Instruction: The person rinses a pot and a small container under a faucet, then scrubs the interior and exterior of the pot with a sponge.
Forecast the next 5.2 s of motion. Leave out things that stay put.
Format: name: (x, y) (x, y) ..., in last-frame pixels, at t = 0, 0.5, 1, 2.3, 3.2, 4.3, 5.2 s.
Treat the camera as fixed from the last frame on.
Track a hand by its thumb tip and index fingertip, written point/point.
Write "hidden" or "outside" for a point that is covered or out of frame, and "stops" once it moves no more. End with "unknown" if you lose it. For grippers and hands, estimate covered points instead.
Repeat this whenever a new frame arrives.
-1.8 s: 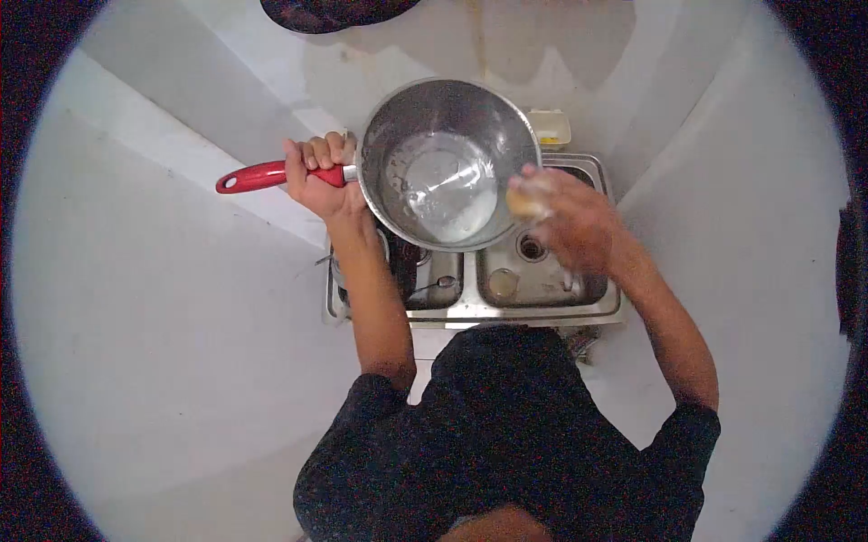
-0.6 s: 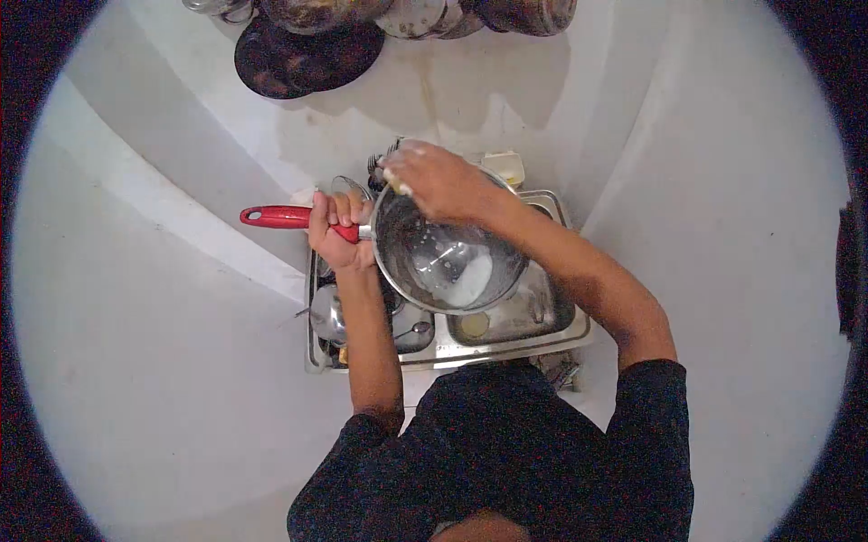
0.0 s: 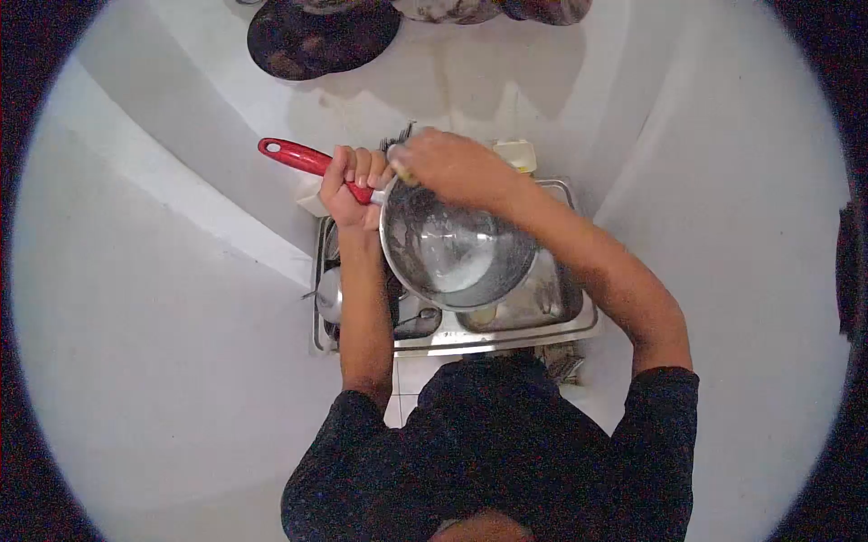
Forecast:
steel pot with red handle: (457, 237) (456, 241) (459, 254) (487, 246) (524, 250) (525, 286) (544, 265)
yellow sponge: (404, 171) (470, 165) (497, 188) (561, 230) hidden hidden hidden
left hand: (333, 150)/(347, 178) (354, 140)/(361, 157) (418, 279)/(388, 252) (442, 263)/(422, 240) (476, 264)/(465, 243) (487, 291)/(485, 283) (512, 254)/(520, 232)
right hand: (422, 173)/(403, 155) (485, 178)/(472, 154) (504, 203)/(500, 174) (543, 229)/(551, 226) (487, 266)/(488, 264) (518, 330)/(513, 325) (535, 288)/(534, 264)

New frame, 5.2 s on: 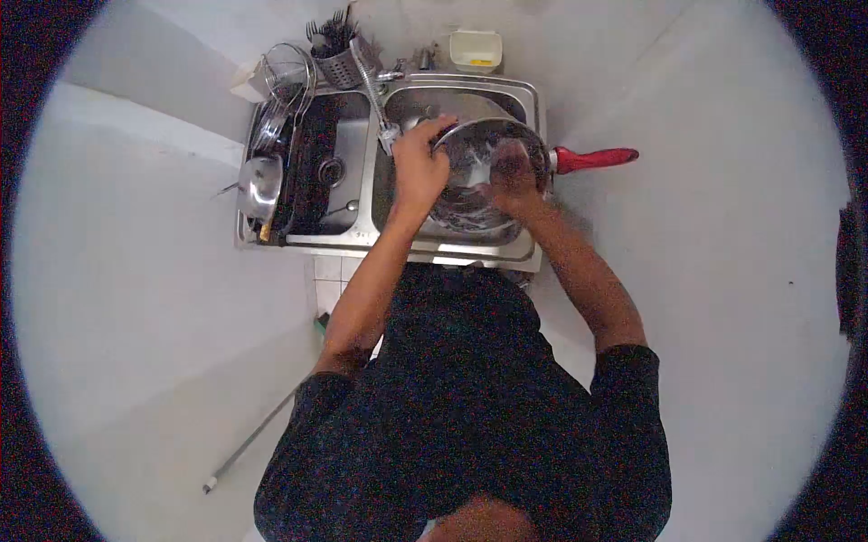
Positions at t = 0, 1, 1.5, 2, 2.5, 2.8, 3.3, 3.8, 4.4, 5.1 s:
steel pot with red handle: (481, 168) (474, 172) (476, 156) (480, 162) (472, 169) (487, 179) (475, 159) (482, 163) (489, 181) (488, 186)
left hand: (437, 149)/(451, 120) (433, 145)/(444, 122) (418, 145)/(419, 121) (437, 170)/(440, 169) (439, 182)/(439, 186) (451, 187)/(455, 193) (437, 175)/(443, 180) (453, 190)/(454, 183) (440, 200)/(442, 190) (436, 196)/(436, 181)
right hand: (488, 187)/(491, 157) (421, 222)/(420, 212) (455, 221)/(447, 209) (496, 218)/(496, 210) (481, 206)/(486, 200) (461, 164)/(472, 156) (475, 198)/(480, 195) (429, 165)/(436, 161) (457, 159)/(464, 153) (457, 182)/(457, 174)

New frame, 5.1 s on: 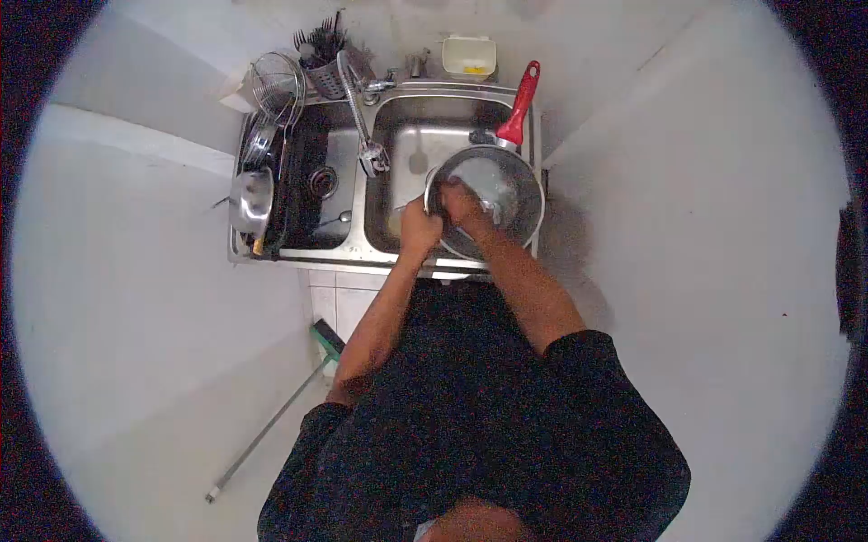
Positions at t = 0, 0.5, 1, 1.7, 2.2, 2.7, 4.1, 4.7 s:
steel pot with red handle: (484, 201) (482, 203) (465, 189) (456, 158) (454, 154) (460, 148) (478, 140) (470, 111)
yellow sponge: hidden hidden hidden hidden hidden hidden (437, 186) (416, 139)
left hand: (432, 211)/(431, 196) (433, 204)/(431, 191) (435, 156)/(432, 153) (418, 140)/(418, 121) (394, 124)/(405, 102) (409, 112)/(413, 97) (450, 84)/(450, 79) (485, 229)/(479, 216)
right hand: (453, 193)/(451, 185) (454, 209)/(446, 191) (441, 218)/(443, 205) (389, 193)/(390, 178) (436, 207)/(454, 206) (426, 197)/(426, 192) (439, 211)/(433, 190) (408, 157)/(419, 156)

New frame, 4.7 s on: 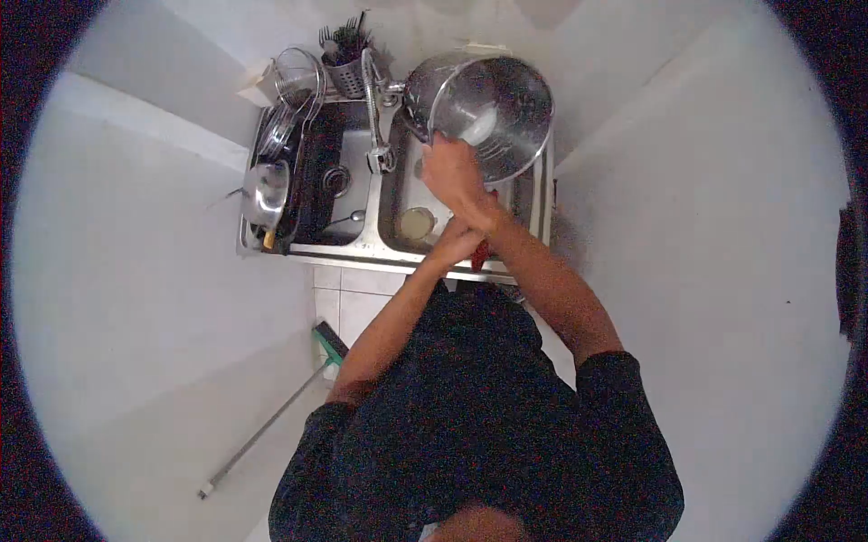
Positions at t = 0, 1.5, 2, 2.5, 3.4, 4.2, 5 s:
steel pot with red handle: (483, 117) (491, 145) (506, 164) (500, 174) (485, 180) (494, 203) (494, 195)
yellow sponge: (431, 140) hidden hidden (510, 142) hidden hidden hidden
left hand: (492, 229)/(487, 217) (458, 221)/(443, 213) (454, 233)/(437, 216) (454, 234)/(437, 228) (454, 249)/(443, 250) (465, 269)/(455, 267) (460, 263)/(447, 261)
right hand: (423, 155)/(433, 155) (494, 184)/(494, 174) (446, 175)/(438, 180) (510, 165)/(502, 141) (418, 188)/(422, 189) (482, 207)/(477, 196) (477, 228)/(480, 226)

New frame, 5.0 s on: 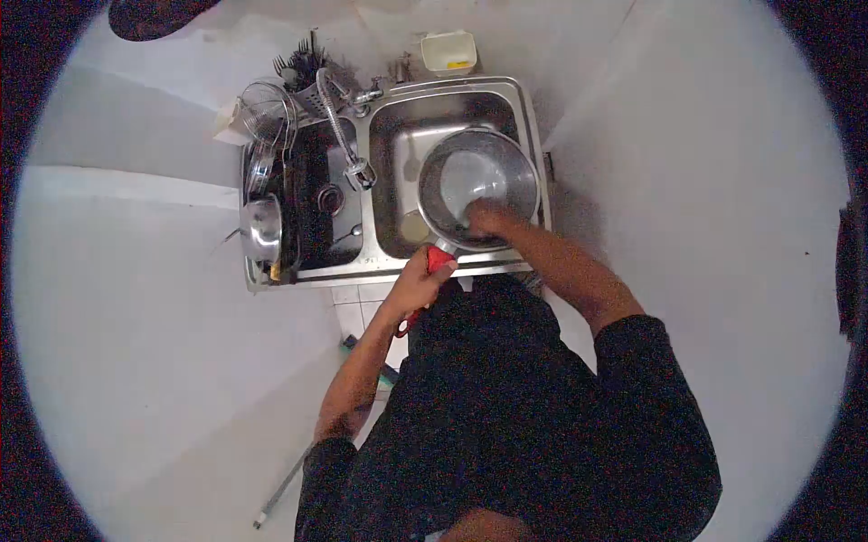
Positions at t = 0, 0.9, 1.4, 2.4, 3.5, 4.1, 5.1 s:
steel pot with red handle: (477, 188) (472, 191) (478, 183) (461, 181) (473, 176) (481, 162) (453, 173)
yellow sponge: hidden hidden hidden hidden (452, 124) hidden (472, 159)
left hand: (456, 265)/(444, 264) (447, 262)/(429, 248) (457, 261)/(439, 247) (435, 242)/(418, 229) (449, 246)/(433, 241) (458, 235)/(442, 227) (448, 244)/(427, 229)
right hand: (474, 221)/(477, 218) (424, 203)/(412, 213) (454, 148)/(439, 143) (486, 185)/(477, 175) (465, 146)/(444, 128) (496, 216)/(492, 211) (466, 160)/(463, 149)

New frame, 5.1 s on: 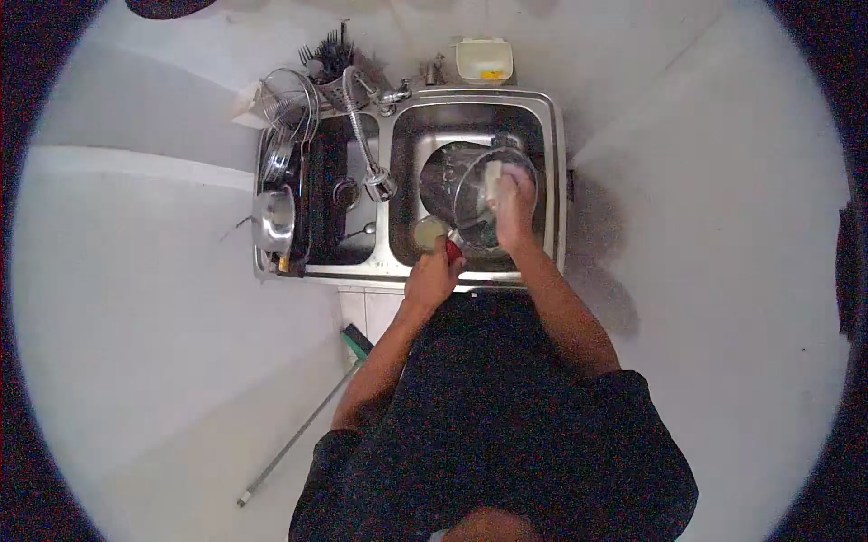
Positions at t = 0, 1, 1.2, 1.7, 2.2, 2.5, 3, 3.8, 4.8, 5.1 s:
steel pot with red handle: (475, 191) (458, 157) (467, 158) (464, 160) (458, 169) (480, 186) (479, 192) (470, 184) (475, 179) (480, 172)
yellow sponge: (496, 182) (495, 199) (443, 212) (445, 211) (527, 167) (488, 171) (489, 131) (508, 142) (497, 171) hidden
left hand: (461, 263)/(442, 244) (456, 233)/(438, 223) (455, 237)/(447, 220) (452, 241)/(446, 225) (448, 251)/(442, 239) (451, 265)/(444, 253) (440, 280)/(442, 264) (433, 268)/(427, 237) (457, 250)/(448, 248) (461, 255)/(451, 242)
right hand: (490, 182)/(489, 171) (483, 222)/(475, 202) (450, 239)/(435, 220) (456, 239)/(446, 226) (522, 190)/(524, 171) (481, 187)/(488, 161) (485, 130)/(490, 139) (503, 151)/(509, 144) (491, 191)/(488, 174) (477, 193)/(479, 182)

